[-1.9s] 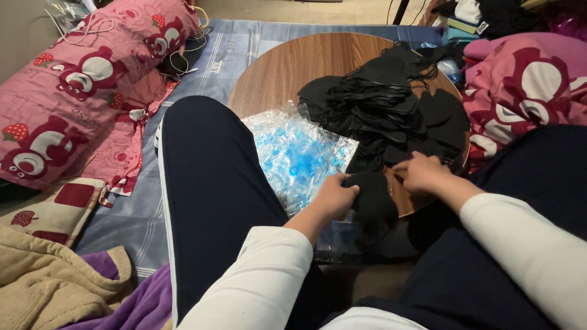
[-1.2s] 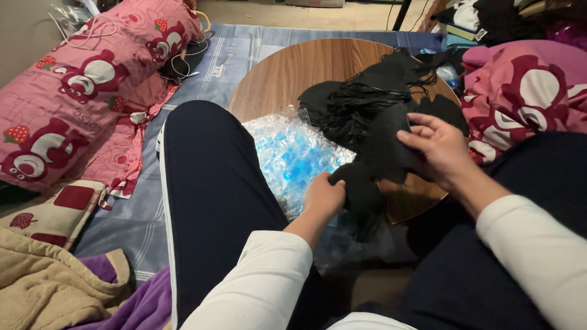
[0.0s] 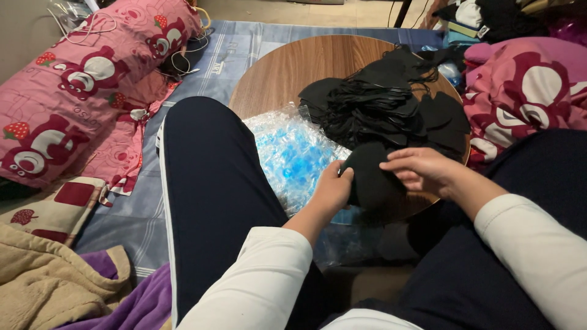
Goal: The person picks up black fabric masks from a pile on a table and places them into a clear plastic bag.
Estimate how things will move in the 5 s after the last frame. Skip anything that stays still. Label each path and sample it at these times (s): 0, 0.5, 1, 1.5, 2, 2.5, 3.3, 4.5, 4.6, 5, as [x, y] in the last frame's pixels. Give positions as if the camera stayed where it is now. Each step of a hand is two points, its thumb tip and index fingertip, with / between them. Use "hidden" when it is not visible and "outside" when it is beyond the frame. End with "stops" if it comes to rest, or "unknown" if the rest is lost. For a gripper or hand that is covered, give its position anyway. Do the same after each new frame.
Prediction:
stack of black fabric masks: [374, 180] [382, 189] [381, 187] [377, 175] [379, 182] [370, 184] [379, 201] [364, 189] [352, 186] [326, 159]
black fabric mask: hidden hidden hidden hidden hidden hidden hidden [384, 161] [386, 161] [415, 122]
left hand: [350, 166]/[354, 167] [369, 183]/[364, 178] [360, 175]/[354, 178] [361, 164]/[353, 174] [355, 166]/[355, 176] [337, 158]/[343, 174] [363, 189]/[355, 189] [345, 177]/[341, 181] [330, 170]/[325, 173] [312, 160]/[306, 158]
right hand: [383, 167]/[389, 158] [393, 157]/[382, 151] [390, 157]/[380, 153] [396, 148]/[387, 140] [394, 153]/[385, 145] [380, 159]/[373, 152] [377, 174]/[374, 170] [388, 157]/[397, 149] [397, 149]/[405, 144] [442, 115]/[448, 109]

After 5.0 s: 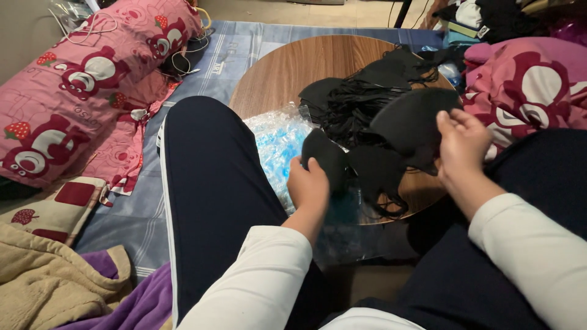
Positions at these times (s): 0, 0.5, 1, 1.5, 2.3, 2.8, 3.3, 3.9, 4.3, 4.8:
stack of black fabric masks: [326, 160] [361, 177] [368, 177] [371, 177] [378, 228] [378, 226] [377, 225] [377, 227] [384, 207] [346, 170]
black fabric mask: [415, 124] [371, 165] [371, 167] hidden hidden hidden hidden hidden hidden hidden
black fabric mask: hidden hidden hidden hidden [374, 160] [374, 160] [377, 158] [382, 161] [412, 135] [377, 163]
left hand: [312, 161]/[306, 160] [336, 158]/[342, 157] [345, 159]/[350, 161] [349, 168]/[349, 165] [369, 217]/[366, 213] [370, 215]/[366, 212] [369, 214]/[364, 212] [370, 212]/[365, 208] [367, 191]/[368, 194] [326, 159]/[329, 162]
right hand: [441, 117]/[447, 111] [380, 153]/[384, 147] [381, 157]/[384, 152] [379, 149]/[385, 145] [366, 181]/[358, 177] [379, 174]/[379, 159] [375, 181]/[373, 172] [383, 164]/[384, 156] [438, 126]/[443, 116] [396, 148]/[383, 134]

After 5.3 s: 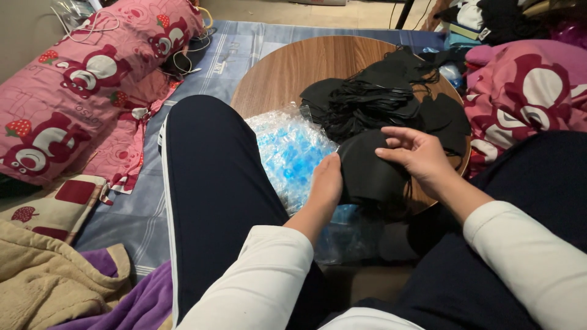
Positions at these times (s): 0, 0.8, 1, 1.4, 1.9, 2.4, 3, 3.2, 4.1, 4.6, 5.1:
stack of black fabric masks: [365, 179] [370, 176] [373, 183] [371, 184] [380, 193] [381, 239] [378, 222] [379, 221] [347, 169] [369, 180] [378, 184]
black fabric mask: hidden hidden hidden hidden hidden [377, 161] [384, 147] [382, 154] [380, 166] hidden hidden
left hand: [338, 153]/[341, 155] [354, 159]/[352, 159] [361, 165]/[359, 164] [344, 158]/[347, 154] [361, 173]/[360, 170] [370, 222]/[367, 215] [369, 202]/[365, 197] [368, 200]/[364, 196] [328, 156]/[325, 153] [344, 156]/[347, 152] [350, 166]/[355, 157]
right hand: [378, 155]/[385, 130] [369, 162]/[376, 133] [373, 154]/[372, 140] [379, 153]/[375, 148] [373, 161]/[371, 162] [368, 192]/[361, 183] [399, 158]/[398, 151] [387, 168]/[392, 156] [395, 141]/[389, 135] [369, 160]/[375, 142] [376, 147]/[377, 149]

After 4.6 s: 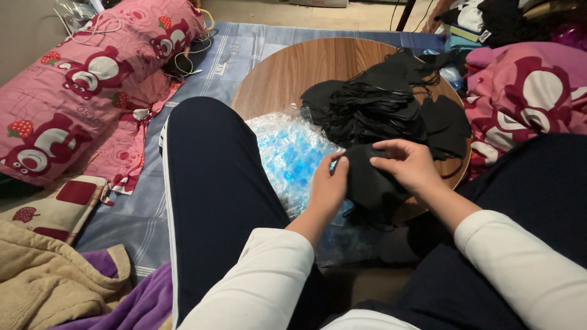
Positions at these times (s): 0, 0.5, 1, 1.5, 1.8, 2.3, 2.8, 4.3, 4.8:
stack of black fabric masks: [369, 183] [379, 187] [378, 194] [381, 198] [382, 217] [385, 241] [384, 238] [364, 182] [378, 194]
left hand: [344, 159]/[347, 154] [350, 169]/[355, 159] [353, 171]/[359, 166] [355, 173]/[361, 170] [365, 198]/[368, 194] [370, 216]/[370, 214] [368, 213]/[368, 211] [346, 162]/[342, 155] [359, 172]/[358, 162]
right hand: [369, 163]/[376, 145] [376, 149]/[377, 152] [377, 156]/[371, 161] [378, 163]/[376, 167] [379, 176]/[379, 172] [367, 193]/[369, 183] [366, 194]/[378, 188] [370, 160]/[380, 154] [371, 151]/[374, 152]

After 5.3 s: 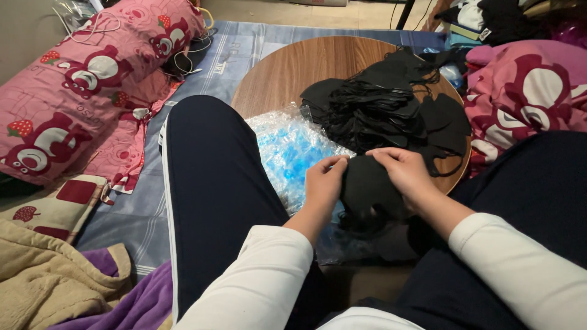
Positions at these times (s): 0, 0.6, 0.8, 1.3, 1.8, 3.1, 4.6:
left hand: [344, 161]/[347, 157] [352, 161]/[351, 156] [359, 164]/[358, 158] [357, 164]/[358, 156] [355, 166]/[356, 159] [359, 170]/[360, 163] [342, 173]/[338, 172]
right hand: [375, 154]/[371, 151] [375, 149]/[371, 151] [376, 153]/[376, 157] [373, 154]/[373, 151] [372, 157]/[371, 153] [378, 160]/[376, 159] [421, 126]/[424, 116]

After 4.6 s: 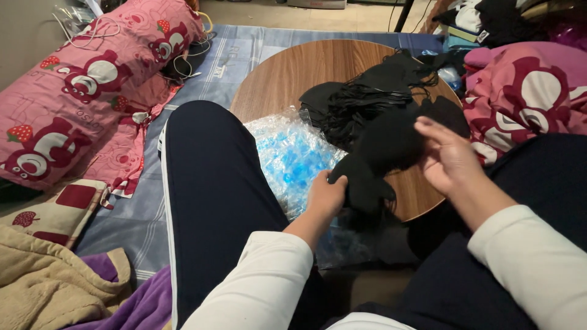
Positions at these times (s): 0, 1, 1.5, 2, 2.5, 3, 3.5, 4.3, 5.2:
stack of black fabric masks: [362, 186] [371, 186] [378, 182] [387, 196] [376, 193] [372, 193] [373, 195] [369, 193] [389, 212]
black fabric mask: [393, 139] [380, 175] hidden hidden hidden hidden hidden hidden hidden
left hand: [342, 176]/[337, 175] [345, 163]/[350, 168] [363, 170]/[356, 168] [368, 180]/[363, 174] [351, 165]/[350, 161] [349, 168]/[350, 165] [352, 168]/[352, 167] [345, 159]/[349, 161] [366, 180]/[365, 186]
right hand: [420, 129]/[422, 119] [381, 156]/[386, 140] [379, 158]/[386, 142] [373, 153]/[376, 152] [377, 155]/[378, 157] [371, 161]/[372, 157] [374, 162]/[373, 161] [368, 159]/[368, 156] [368, 169]/[368, 163]

